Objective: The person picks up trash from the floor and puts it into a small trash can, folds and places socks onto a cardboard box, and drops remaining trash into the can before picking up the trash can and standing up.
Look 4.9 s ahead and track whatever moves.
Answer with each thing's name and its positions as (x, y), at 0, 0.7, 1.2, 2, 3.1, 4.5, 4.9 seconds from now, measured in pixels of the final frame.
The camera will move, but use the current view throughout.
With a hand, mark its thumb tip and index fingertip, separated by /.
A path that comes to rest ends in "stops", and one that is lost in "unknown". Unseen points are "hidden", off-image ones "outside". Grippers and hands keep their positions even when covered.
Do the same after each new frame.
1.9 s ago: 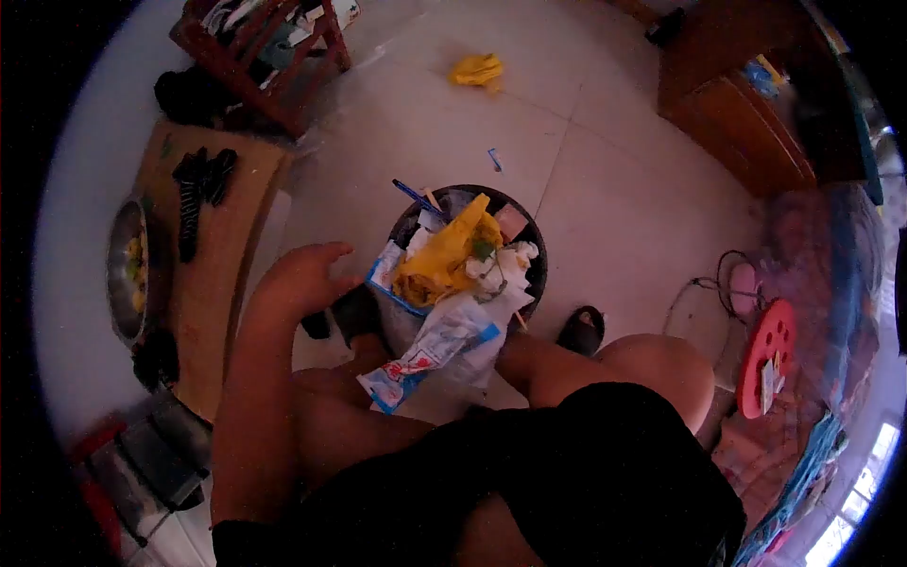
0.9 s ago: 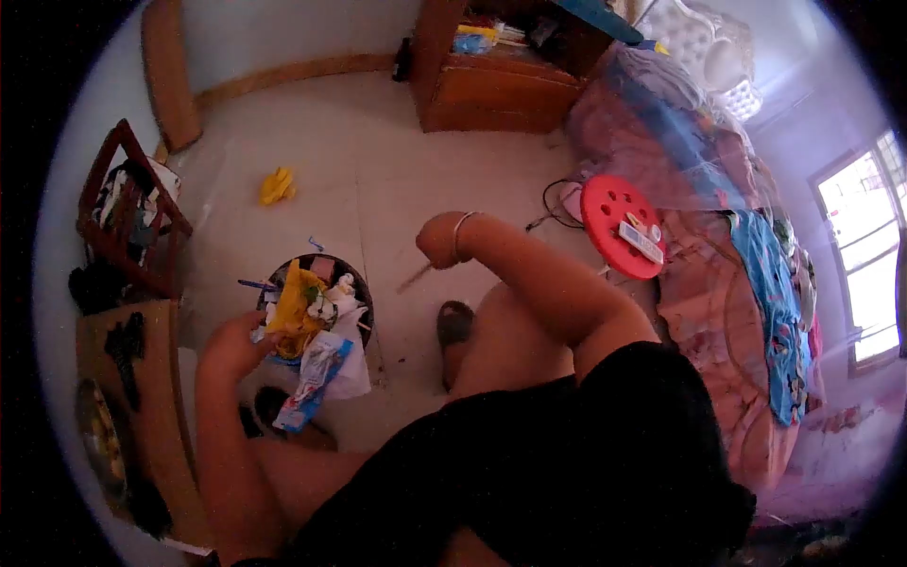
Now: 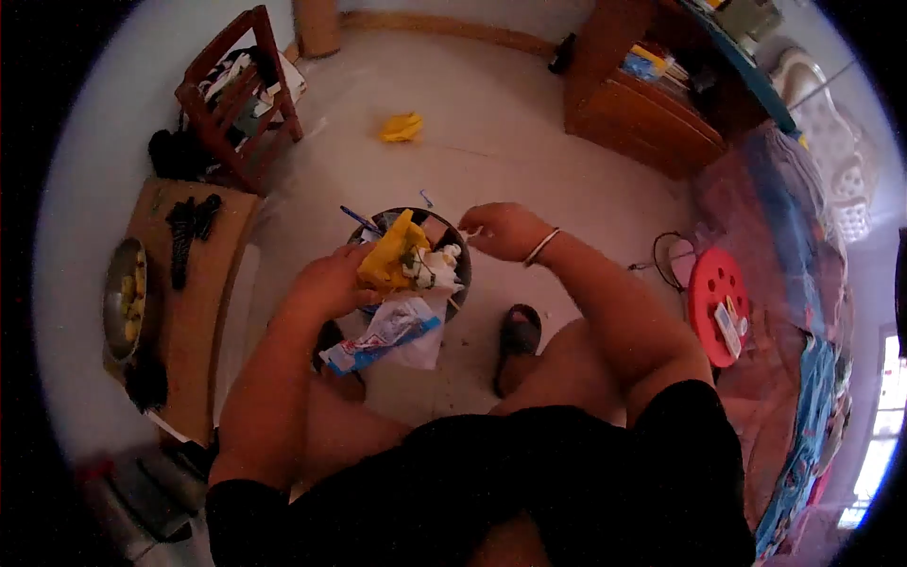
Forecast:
crumpled yellow wrapper: (401, 128) (401, 128) (401, 128) (401, 128) (404, 155) (477, 193) (470, 202)
left hand: (371, 297)/(369, 246) (343, 231)/(342, 191) (338, 224)/(341, 192) (334, 217)/(333, 190) (354, 198)/(351, 166) (370, 210)/(385, 176) (376, 215)/(386, 186)
right hand: (471, 244)/(465, 229) (444, 175)/(445, 163) (412, 162)/(418, 147) (394, 145)/(406, 132) (426, 115)/(426, 114) (598, 158)/(596, 147) (575, 170)/(573, 157)

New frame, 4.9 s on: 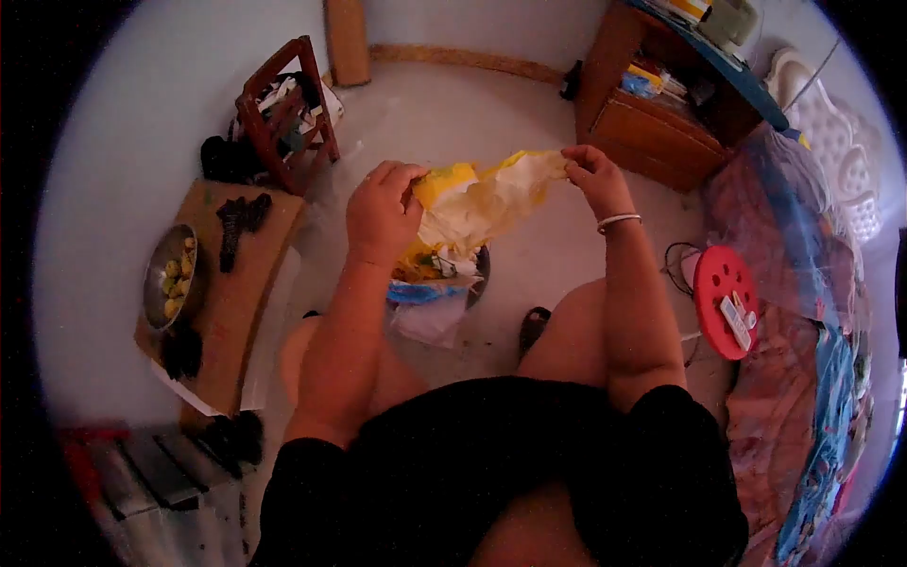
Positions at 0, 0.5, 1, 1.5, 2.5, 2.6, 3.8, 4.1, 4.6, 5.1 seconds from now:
crumpled yellow wrapper: (485, 198) (470, 215) (463, 216) (468, 208) (484, 178) (484, 169) (454, 255) (444, 260) hidden hidden
left hand: (411, 195)/(419, 172) (416, 197)/(425, 182) (420, 200)/(428, 182) (389, 182)/(396, 165) (459, 216)/(469, 202) (462, 219)/(472, 208) (403, 254)/(397, 236) (408, 301)/(401, 282) (417, 318)/(420, 289) (431, 296)/(423, 279)
right hand: (565, 165)/(564, 156) (514, 187)/(517, 181) (492, 216)/(495, 208) (520, 197)/(519, 196) (510, 170)/(470, 179) (516, 166)/(481, 165) (477, 303)/(459, 292) (453, 290)/(442, 274) unknown

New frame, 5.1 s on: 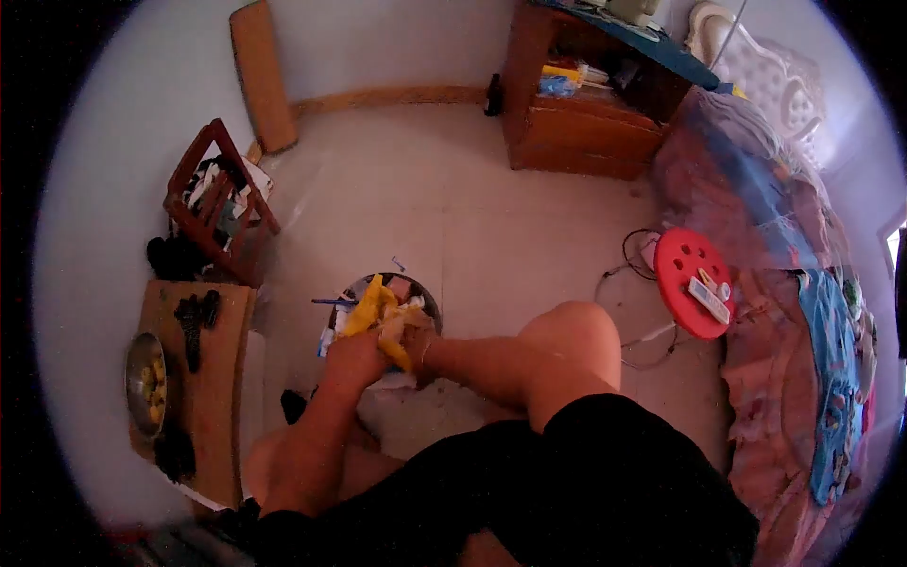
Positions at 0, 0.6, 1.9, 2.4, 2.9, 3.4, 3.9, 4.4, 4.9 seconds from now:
crumpled yellow wrapper: hidden (402, 331) (396, 337) (392, 344) (384, 356) (384, 355) (385, 344) (394, 340) (394, 340)
left hand: (384, 364)/(374, 348) (399, 383)/(393, 377) (409, 379)/(399, 368) (394, 372)/(389, 365) (359, 367)/(353, 355) (379, 404)/(375, 393) (392, 387)/(387, 371) (373, 345)/(367, 332) (259, 359)/(249, 339)

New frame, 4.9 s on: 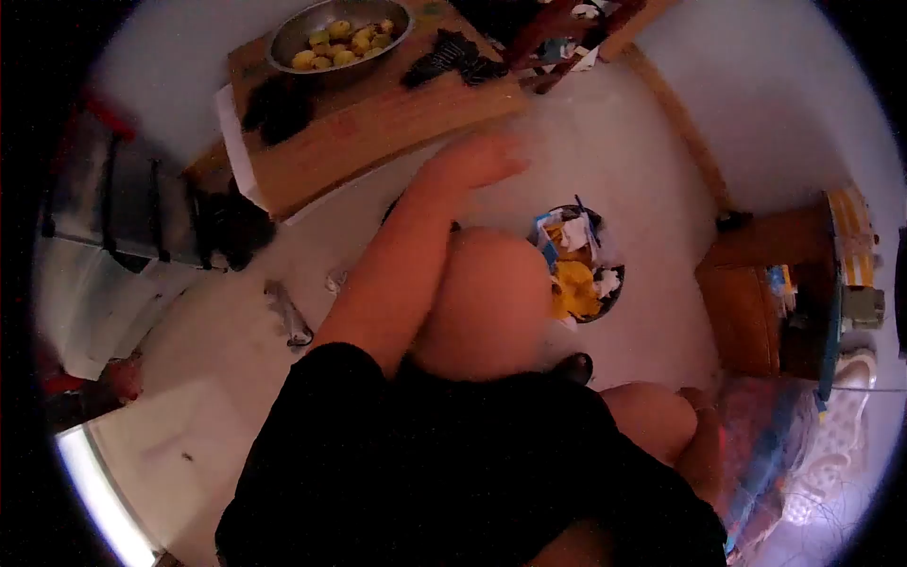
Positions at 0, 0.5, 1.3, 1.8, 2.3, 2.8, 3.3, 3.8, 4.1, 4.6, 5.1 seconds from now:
crumpled whitish sock: (336, 282) (336, 282) (338, 258) (326, 271) (325, 268) (329, 283) (299, 317) (346, 302) (335, 286) (297, 321) (343, 319)
gray sock with dark trim: (288, 315) (288, 315) (288, 315) (288, 315) (288, 315) (288, 315) (288, 315) (288, 315) (288, 315) (276, 328) (309, 347)
left hand: (518, 169)/(523, 146) (374, 302)/(368, 291) (370, 270)/(362, 257) (339, 290)/(338, 284) (345, 294)/(329, 269) (335, 303)/(323, 288) (316, 334)/(288, 336) (348, 318)/(331, 310) (341, 310)/(323, 296) (311, 337)/(286, 329) (353, 339)/(342, 322)
right hand: (681, 412)/(681, 401) (634, 392)/(631, 378) (429, 309)/(410, 294) (373, 308)/(356, 297) (333, 289)/(320, 280) (319, 286)/(308, 279) (315, 272)/(305, 266) (329, 262)/(320, 256) (338, 263)/(330, 258) (324, 263)/(316, 261) (300, 280)/(295, 279)

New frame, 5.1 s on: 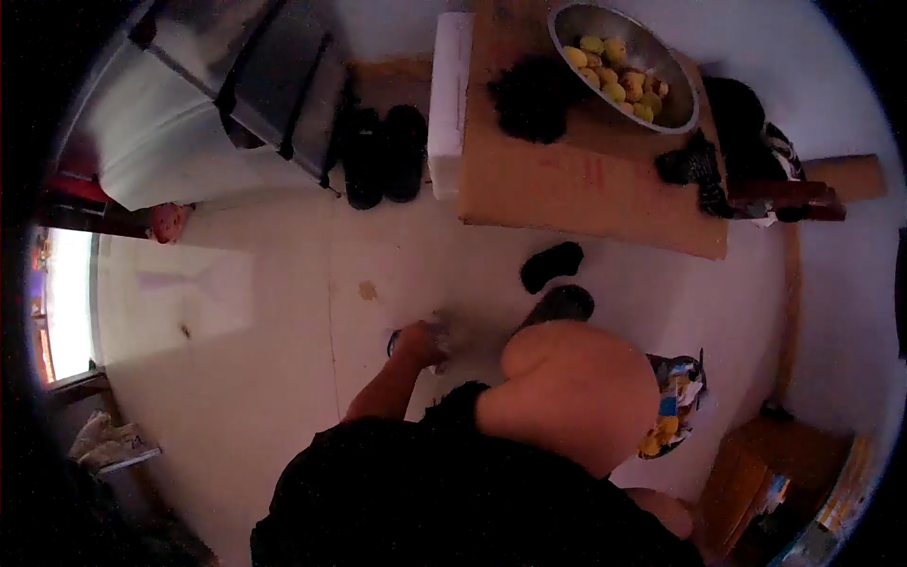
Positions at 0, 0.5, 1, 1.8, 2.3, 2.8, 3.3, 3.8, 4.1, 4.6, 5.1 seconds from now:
crumpled whitish sock: (446, 335) (464, 339) (509, 320) (553, 292) (574, 295) (682, 320) (734, 234) (732, 234) (727, 236) (756, 307) (797, 357)
gray sock with dark trim: (397, 342) (402, 344) (464, 317) (539, 271) (564, 271) (640, 266) (711, 263) (706, 261) (704, 261) (737, 308) (773, 371)
plain black sock: (551, 265) (551, 265) (551, 265) (551, 265) (569, 275) (691, 314) hidden hidden hidden (748, 304) (788, 344)
black sock with white stripes: (685, 162) (685, 162) (685, 162) (685, 162) (685, 162) (685, 162) (685, 162) (685, 162) (672, 164) (666, 208) (630, 288)
black sock with white stripes: (713, 197) (713, 197) (713, 197) (713, 197) (713, 197) (713, 197) (713, 197) (713, 197) (723, 176) (766, 281) hidden
left hand: (444, 359)/(441, 332) (451, 361)/(454, 329) (490, 336)/(496, 307) (544, 295)/(554, 253) (565, 303)/(565, 279) (674, 321)/(685, 291) (725, 236)/(725, 199) (724, 237)/(720, 199) (720, 236)/(717, 202) (742, 298)/(763, 286) (788, 349)/(815, 342)
right hand: (530, 387)/(521, 379) (539, 465)/(529, 459) (602, 468)/(604, 445) (679, 361)/(681, 334) (684, 380)/(684, 362) unknown

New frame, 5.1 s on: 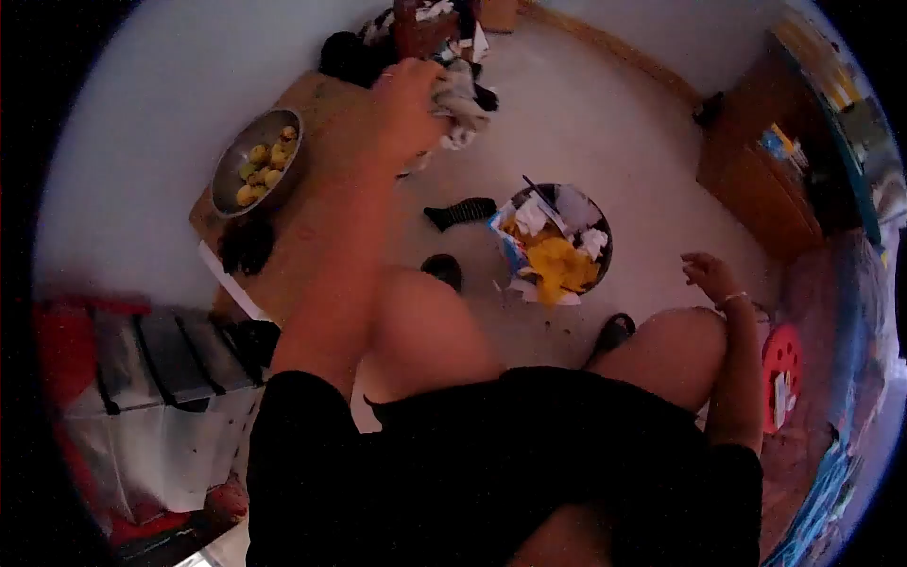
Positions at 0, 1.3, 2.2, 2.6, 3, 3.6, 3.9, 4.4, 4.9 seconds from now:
crumpled whitish sock: (459, 105) (451, 250) (465, 192) (527, 132) (583, 180) (593, 180) (589, 176) (577, 162) (583, 168)
gray sock with dark trim: (417, 160) hidden hidden (486, 168) (550, 224) (549, 209) (546, 208) (536, 203) (541, 212)
plain black sock: (485, 99) hidden (486, 188) (552, 128) (605, 169) (610, 187) (608, 187) (598, 175) (602, 185)
black sock with white stripes: (461, 213) (461, 213) (483, 163) (571, 102) (630, 139) (644, 166) (644, 161) (623, 158) (604, 158)
left hand: (441, 119)/(445, 80) (446, 246)/(450, 228) (455, 196)/(459, 165) (514, 133)/(521, 84) (580, 165)/(574, 122) (585, 169)/(583, 138) (585, 170)/(582, 140) (581, 151)/(575, 131) (585, 159)/(583, 141)
right hand: (687, 270)/(685, 262) (685, 263)/(685, 263) (694, 282)/(691, 276) (682, 248)/(684, 223) (677, 191)/(665, 182) (697, 194)/(696, 194) (697, 189)/(695, 180) (672, 188)/(669, 157) (611, 188)/(616, 167)

